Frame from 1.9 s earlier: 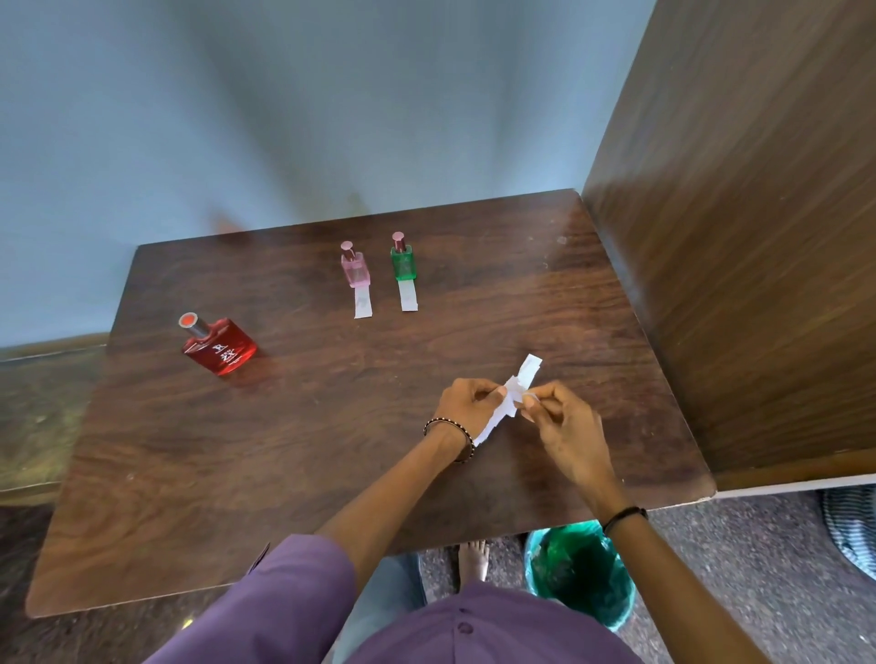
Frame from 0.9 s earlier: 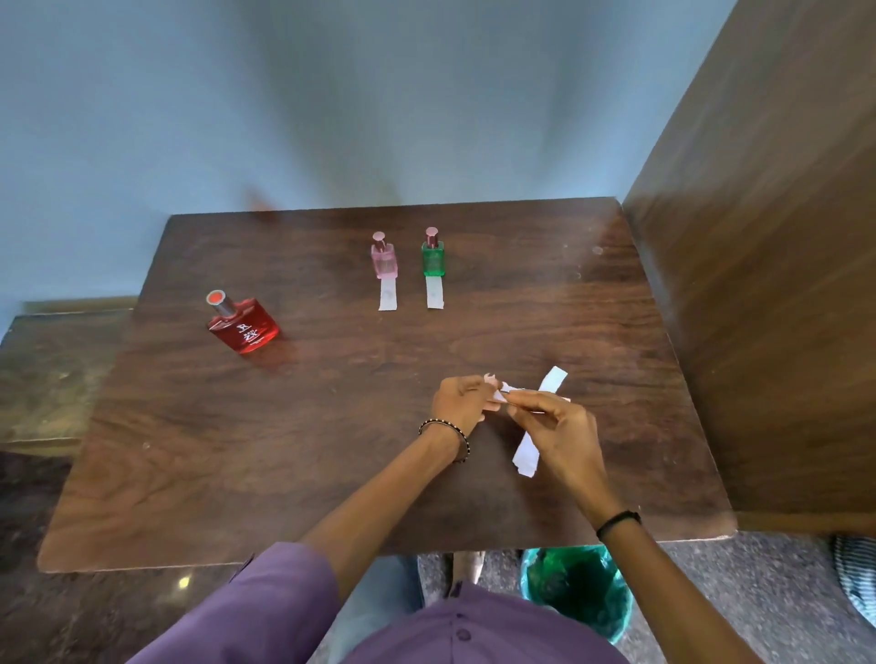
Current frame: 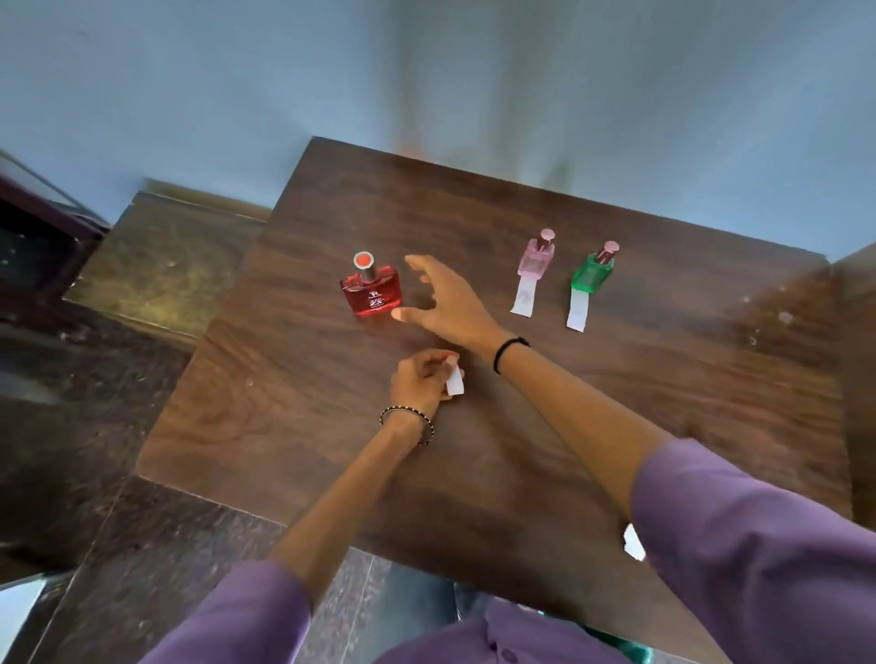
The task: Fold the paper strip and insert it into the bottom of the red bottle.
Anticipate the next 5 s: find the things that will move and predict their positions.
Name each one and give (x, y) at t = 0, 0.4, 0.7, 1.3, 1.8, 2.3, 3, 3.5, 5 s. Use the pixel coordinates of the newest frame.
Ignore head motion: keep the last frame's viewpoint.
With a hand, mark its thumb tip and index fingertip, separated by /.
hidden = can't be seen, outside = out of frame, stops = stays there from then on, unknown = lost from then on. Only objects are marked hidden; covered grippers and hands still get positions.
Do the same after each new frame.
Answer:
red perfume bottle: (372, 292) (385, 293) (490, 309) (619, 440) (662, 449) (682, 479) (703, 503) (677, 474) (688, 502)
silver bottle cap with red top: (364, 266) (380, 258) (511, 246) (631, 372) (672, 388) (647, 336) (680, 383) (695, 398) (703, 424)
short white paper strip: (454, 382) (444, 377) (462, 372) hidden hidden (627, 374) (659, 419) (672, 433) hidden
left hand: (452, 359)/(458, 358) (439, 367)/(449, 361) (457, 362)/(469, 358) (640, 374)/(619, 394) (677, 390)/(664, 403) (659, 343)/(638, 356) (689, 386)/(667, 397) (701, 400)/(682, 420) (703, 422)/(694, 438)
right hand: (394, 318)/(408, 266) (380, 300)/(391, 284) (491, 296)/(485, 278) (613, 421)/(603, 397) (638, 433)/(657, 424) (669, 460)/(676, 446) (686, 479)/(723, 424) (666, 477)/(689, 418) (671, 482)/(736, 429)

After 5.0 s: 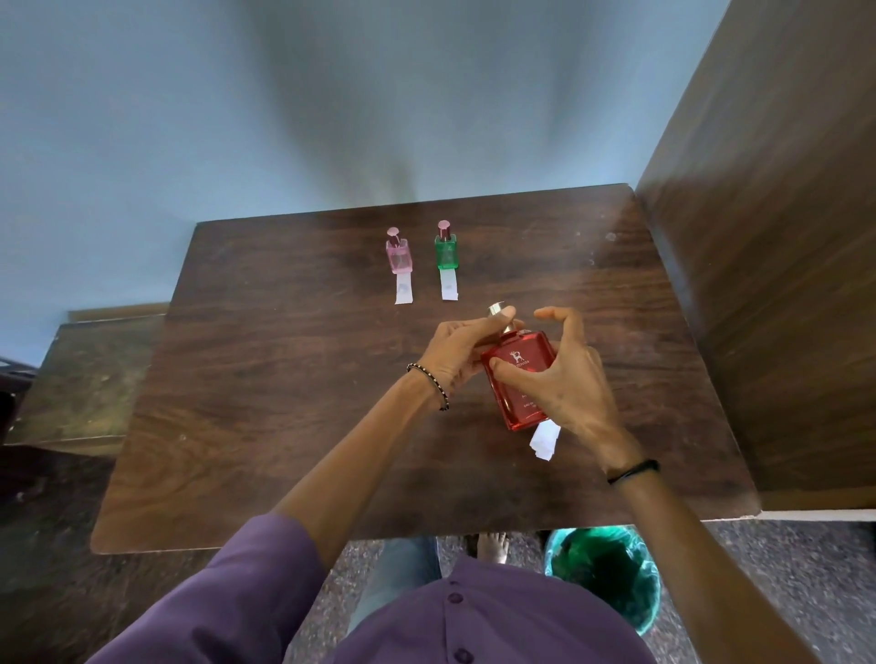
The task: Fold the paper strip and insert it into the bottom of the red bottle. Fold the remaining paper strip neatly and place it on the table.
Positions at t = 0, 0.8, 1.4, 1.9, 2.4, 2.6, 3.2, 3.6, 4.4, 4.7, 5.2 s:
red perfume bottle: (521, 378) (515, 368) (528, 361) (514, 324) (505, 240) (497, 237) (501, 242) (500, 244) stops
silver bottle cap with red top: (498, 312) (496, 301) (515, 295) (508, 267) (513, 209) (511, 207) (509, 214) (504, 221) stops
short white paper strip: hidden hidden hidden (483, 319) (486, 287) (488, 282) (497, 280) stops
narrow white paper strip: (555, 382) (555, 382) (555, 382) (555, 382) (555, 382) (555, 382) (555, 382) (555, 382) (555, 382) (545, 381) (544, 366)
white paper strip: (562, 363) (562, 363) (562, 363) (562, 363) (562, 363) (562, 363) (562, 363) (562, 363) (562, 363) (559, 377) (538, 399)
left hand: (512, 315)/(521, 333) (513, 310)/(517, 327) (526, 306)/(529, 325) (476, 309)/(490, 304) (476, 294)/(475, 279) (481, 286)/(473, 273) (487, 276)/(481, 269) (483, 275)/(482, 275) (528, 364)/(523, 357) (523, 384)/(524, 375) (524, 384)/(528, 382)
right hand: (491, 362)/(537, 312) (485, 344)/(520, 274) (501, 339)/(515, 287) (492, 305)/(505, 283) (490, 247)/(500, 228) (489, 245)/(494, 223) (492, 251)/(495, 230) (488, 256)/(493, 231) (533, 343)/(539, 327) (558, 386)/(565, 362) (551, 379)/(556, 351)

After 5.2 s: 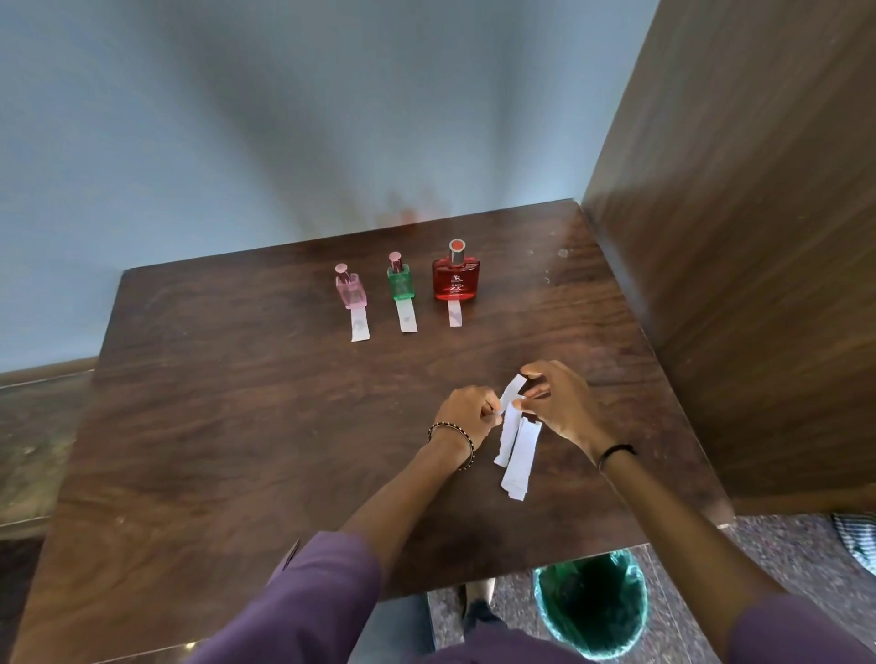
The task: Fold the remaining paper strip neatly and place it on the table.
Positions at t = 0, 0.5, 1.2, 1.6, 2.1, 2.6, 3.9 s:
narrow white paper strip: (512, 393) (510, 398) (509, 402) (508, 403) (510, 401) (527, 405) (562, 418)
white paper strip: (509, 431) (509, 414) (506, 416) (505, 416) (506, 412) (529, 415) (559, 421)
long white paper strip: (521, 459) (521, 459) (521, 459) (521, 459) (521, 459) (521, 459) (560, 433)
left hand: (494, 415)/(498, 412) (490, 416)/(498, 414) (503, 424)/(496, 414) (503, 423)/(495, 415) (507, 416)/(500, 396) (528, 417)/(526, 426) (548, 445)/(558, 449)
right hand: (520, 407)/(523, 377) (520, 377)/(521, 360) (514, 389)/(519, 384) (510, 390)/(518, 385) (503, 387)/(513, 379) (530, 386)/(522, 398) (566, 431)/(565, 432)

